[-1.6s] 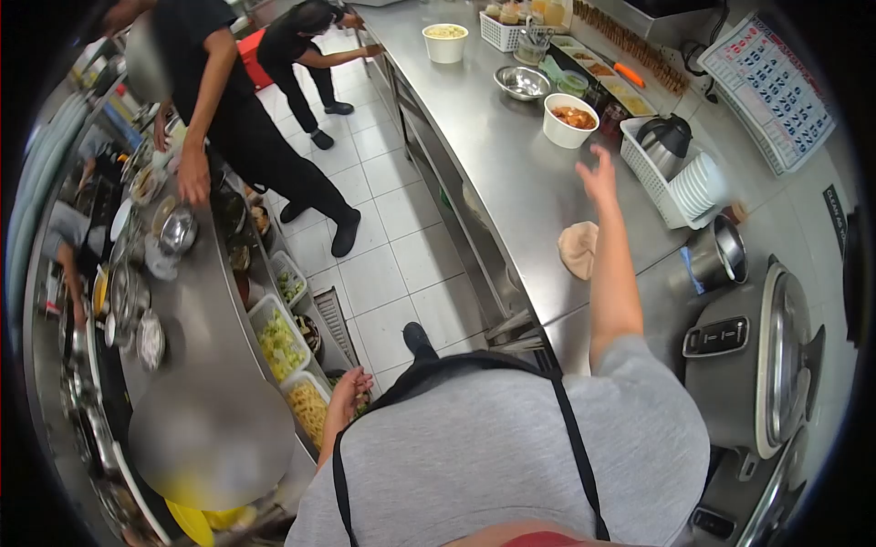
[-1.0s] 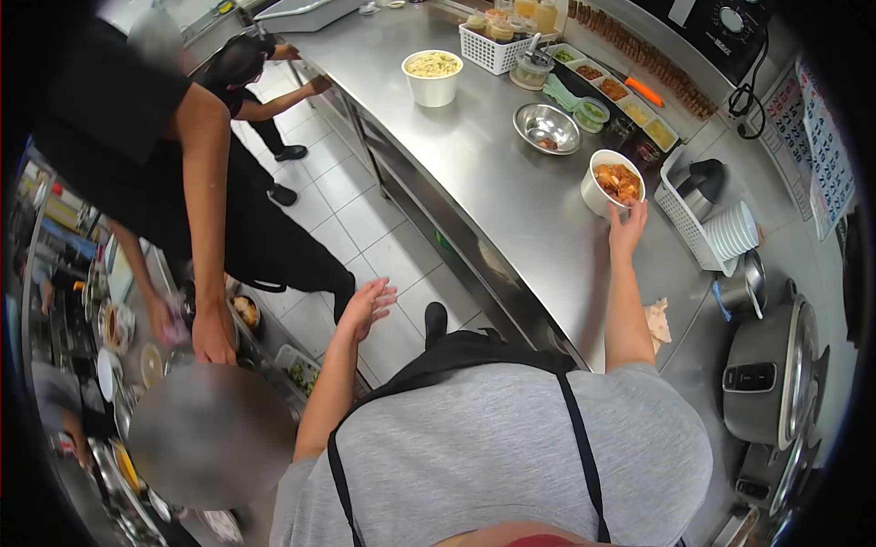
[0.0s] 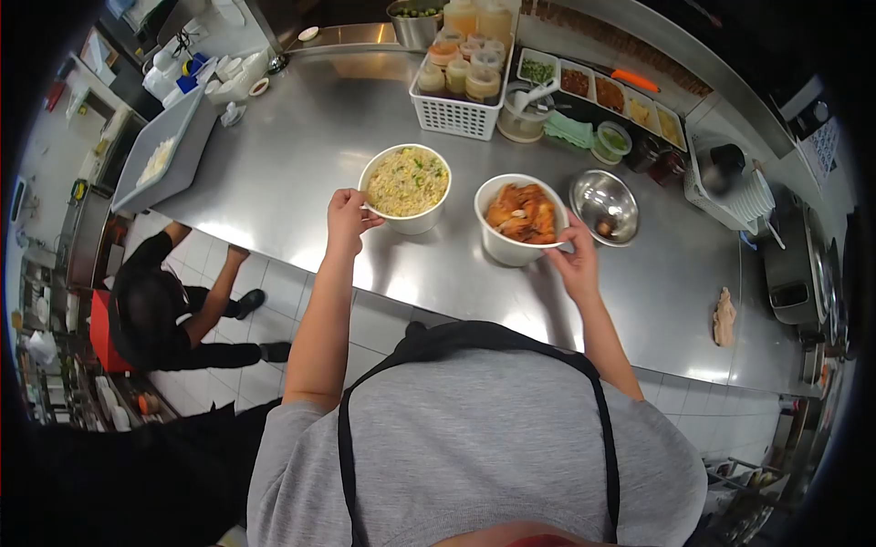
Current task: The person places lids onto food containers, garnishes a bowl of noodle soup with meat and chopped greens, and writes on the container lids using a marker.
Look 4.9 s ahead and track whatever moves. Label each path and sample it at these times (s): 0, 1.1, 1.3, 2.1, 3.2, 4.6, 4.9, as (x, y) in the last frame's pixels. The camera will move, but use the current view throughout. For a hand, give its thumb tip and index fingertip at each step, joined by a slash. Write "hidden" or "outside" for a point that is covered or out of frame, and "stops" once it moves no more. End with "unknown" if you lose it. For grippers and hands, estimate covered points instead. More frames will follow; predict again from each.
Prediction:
white paper bowl of orange-glazed meat: (520, 217) (413, 173) stops
white paper bowl of fried rice: (407, 186) (323, 152) stops
slim squeeze bottle of brown sauce: (431, 79) (439, 26) (413, 84) (449, 150) (430, 75) stops
wide squeeze bottle of dark sauce: (482, 85) (482, 85) (482, 85) (482, 85) (482, 85) (484, 94) (467, 150)
left hand: (364, 193)/(362, 194) (246, 295)/(242, 293) (288, 330)/(285, 331) (317, 347)/(317, 346) (315, 344)/(315, 343) (321, 337)/(322, 337) (317, 336)/(317, 337)
right hand: (546, 249)/(560, 242) (422, 18)/outside (411, 113)/(406, 81) (477, 161)/(467, 157) (416, 81)/(439, 54) (468, 74)/(476, 49) (466, 171)/(447, 137)

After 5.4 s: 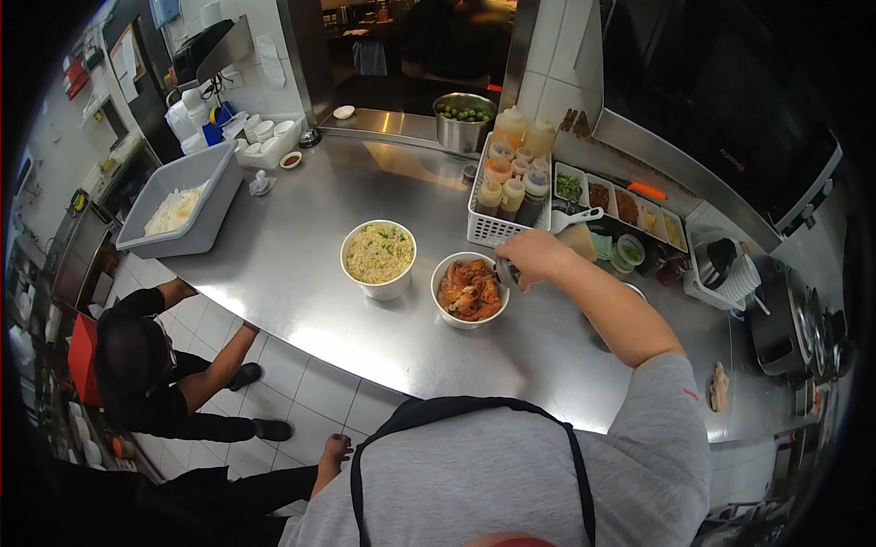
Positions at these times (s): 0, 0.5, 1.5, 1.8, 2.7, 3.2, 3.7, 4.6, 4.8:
wide squeeze bottle of dark sauce: (517, 268) (545, 196) (535, 207) stops
clear round plastic lid: hidden hidden hidden hidden hidden hidden (318, 347) (525, 375) (553, 380)
clear round plastic lid: hidden hidden hidden hidden hidden hidden (378, 341) (586, 331) (574, 330)
clear round plastic lid: hidden hidden hidden hidden hidden hidden (378, 341) (586, 331) (574, 330)
left hand: (350, 437)/(348, 437) (344, 433)/(344, 432) (354, 447)/(349, 446) (382, 442)/(379, 443) (415, 520)/(409, 513) (302, 394)/(307, 397) (308, 313)/(334, 295) (521, 349)/(522, 334) (535, 353)/(549, 332)
right hand: (529, 290)/(506, 259) (527, 205)/(543, 162) (516, 264)/(525, 260) (444, 381)/(448, 374) (414, 444)/(409, 440) (310, 316)/(327, 285) (408, 336)/(404, 308) (614, 343)/(618, 340) (601, 342)/(608, 336)

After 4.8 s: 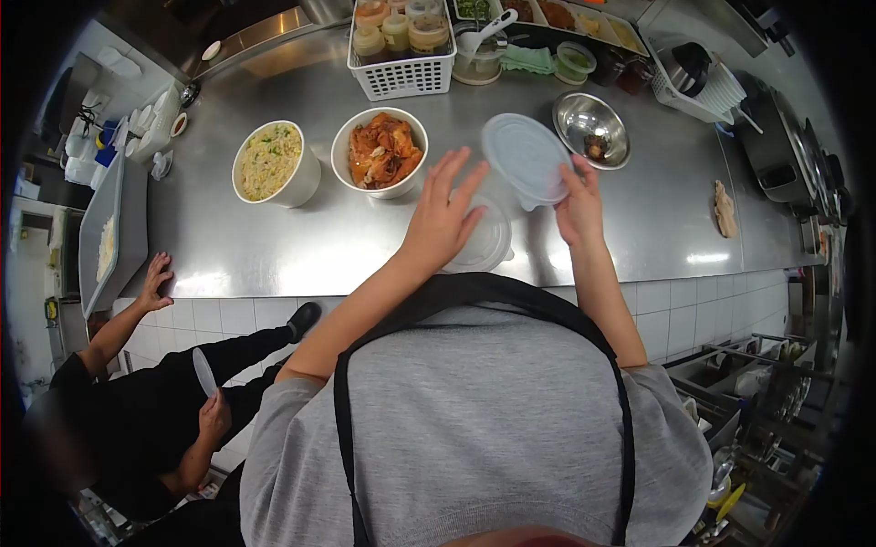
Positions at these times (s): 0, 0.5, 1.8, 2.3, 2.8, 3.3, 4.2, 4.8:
clear round plastic lid: (527, 159) (508, 225) (527, 228) (530, 239) (525, 242) (524, 241) (508, 230) (595, 98)
clear round plastic lid: (527, 159) (508, 225) (526, 228) (528, 240) (523, 243) (522, 241) (508, 230) (383, 205)
left hand: (476, 200)/(483, 168) (511, 206)/(510, 180) (519, 168)/(511, 178) (524, 201)/(521, 201) (520, 206)/(518, 204) (521, 201)/(518, 201) (508, 203)/(512, 187) (338, 161)/(341, 158)
right hand: (566, 166)/(574, 158) (528, 191)/(526, 171) (527, 184)/(538, 175) (539, 206)/(537, 192) (537, 212)/(535, 194) (534, 214)/(536, 200) (530, 223)/(539, 216) (610, 126)/(620, 125)

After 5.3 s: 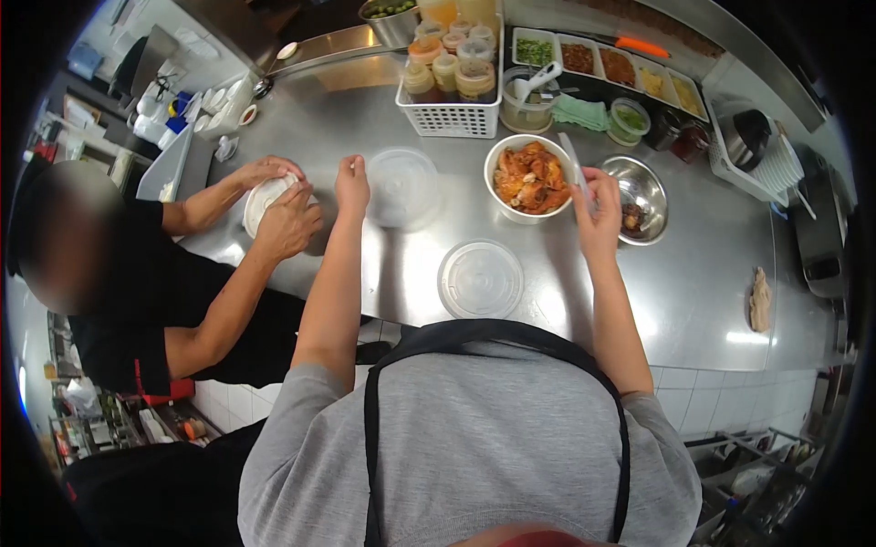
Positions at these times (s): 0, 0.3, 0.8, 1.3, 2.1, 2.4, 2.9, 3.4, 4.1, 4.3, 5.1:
white paper bowl of orange-glazed meat: (528, 178) (514, 178) (526, 179) (517, 185) (516, 188) (518, 184) (515, 181) (516, 183) (513, 183) (514, 188) (416, 158)
clear round plastic lid: (576, 171) (556, 173) (526, 173) (518, 179) (515, 183) (517, 178) (515, 177) (516, 179) (513, 180) (514, 184) (413, 151)
clear round plastic lid: (401, 187) (297, 184) stops
left hand: (365, 155)/(363, 157) (461, 146)/(433, 113) (504, 146)/(487, 125) (496, 161)/(487, 134) (488, 167)/(472, 147) (485, 154)/(477, 142) (481, 154)/(486, 144) (484, 148)/(488, 144) (506, 139)/(510, 126) (507, 148)/(510, 140) (430, 266)/(420, 237)
right hand: (575, 188)/(589, 198) (539, 203)/(560, 202) (549, 169)/(558, 149) (532, 159)/(541, 137) (547, 164)/(551, 146) (560, 148)/(556, 140) (548, 151)/(545, 141) (546, 154)/(540, 148) (538, 161)/(526, 134) (537, 161)/(524, 138) (530, 247)/(526, 240)

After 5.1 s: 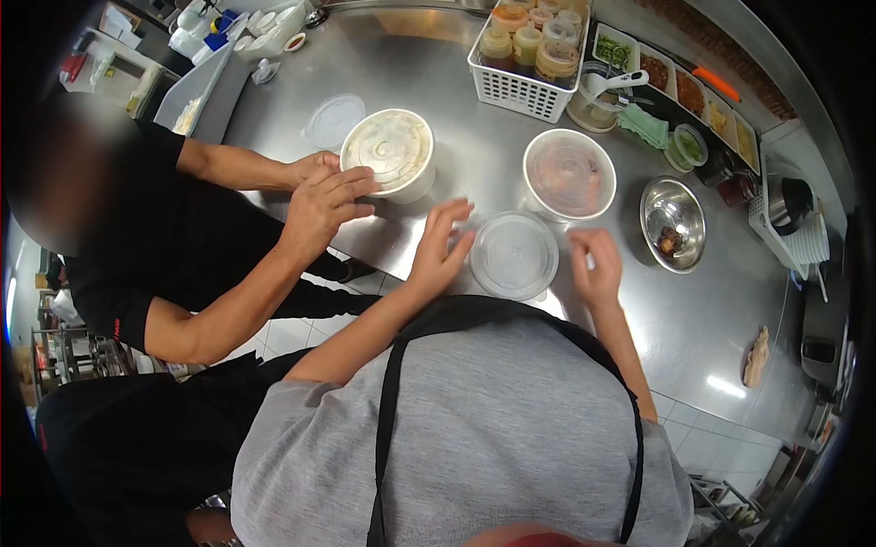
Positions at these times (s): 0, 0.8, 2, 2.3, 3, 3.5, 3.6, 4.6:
clear round plastic lid: (513, 256) (495, 267) (593, 251) (413, 102) (336, 107) (279, 136) (279, 136) hidden
left hand: (471, 238)/(468, 206) (460, 261)/(471, 245) (379, 184)/(339, 144) (338, 233)/(315, 205) (338, 271)/(336, 256) (331, 233)/(326, 205) (341, 202)/(337, 186) (457, 210)/(472, 211)
right hand: (576, 245)/(574, 237) (508, 239)/(515, 198) (590, 205)/(575, 179) (474, 85)/(475, 58) (380, 98)/(379, 80) (523, 116)/(549, 97) (516, 131)/(534, 118) (488, 223)/(505, 213)

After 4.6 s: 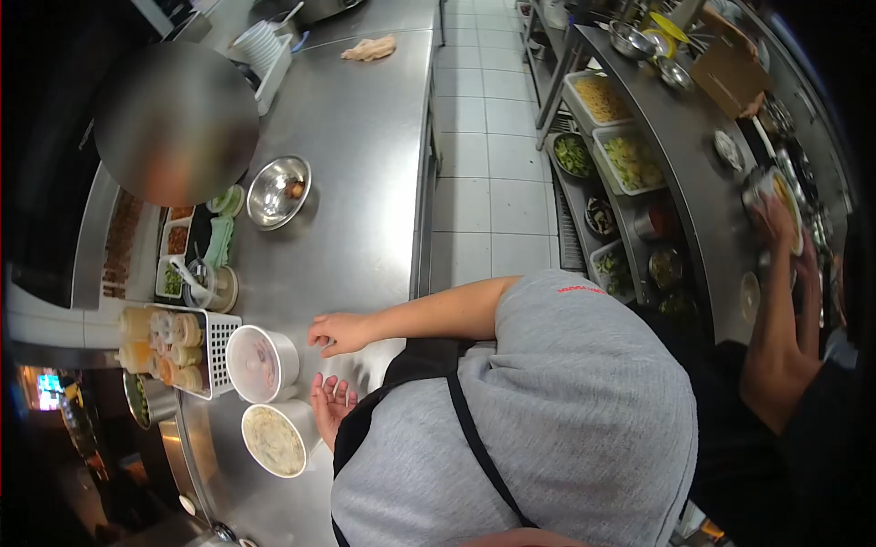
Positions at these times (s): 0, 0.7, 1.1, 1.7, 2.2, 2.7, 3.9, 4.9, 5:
white paper bowl of orange-glazed meat: (263, 364) (263, 364) (263, 364) (260, 366) (303, 474) (311, 531) outside stops
white paper bowl of fried rice: (278, 439) (278, 439) (278, 439) (281, 443) (319, 528) outside outside outside outside
clear round plastic lid: (255, 364) (255, 364) (255, 364) (254, 365) (295, 471) (301, 524) outside stops
left hand: (313, 389)/(316, 375) (323, 397)/(321, 385) (327, 425)/(324, 414) (314, 451)/(304, 457) (357, 544)/outside outside outside outside unknown
right hand: (325, 358)/(313, 345) (333, 360)/(329, 357) (350, 400)/(341, 400) (264, 368)/(244, 364) (309, 475)/(290, 474) (297, 539)/(283, 533) outside outside outside

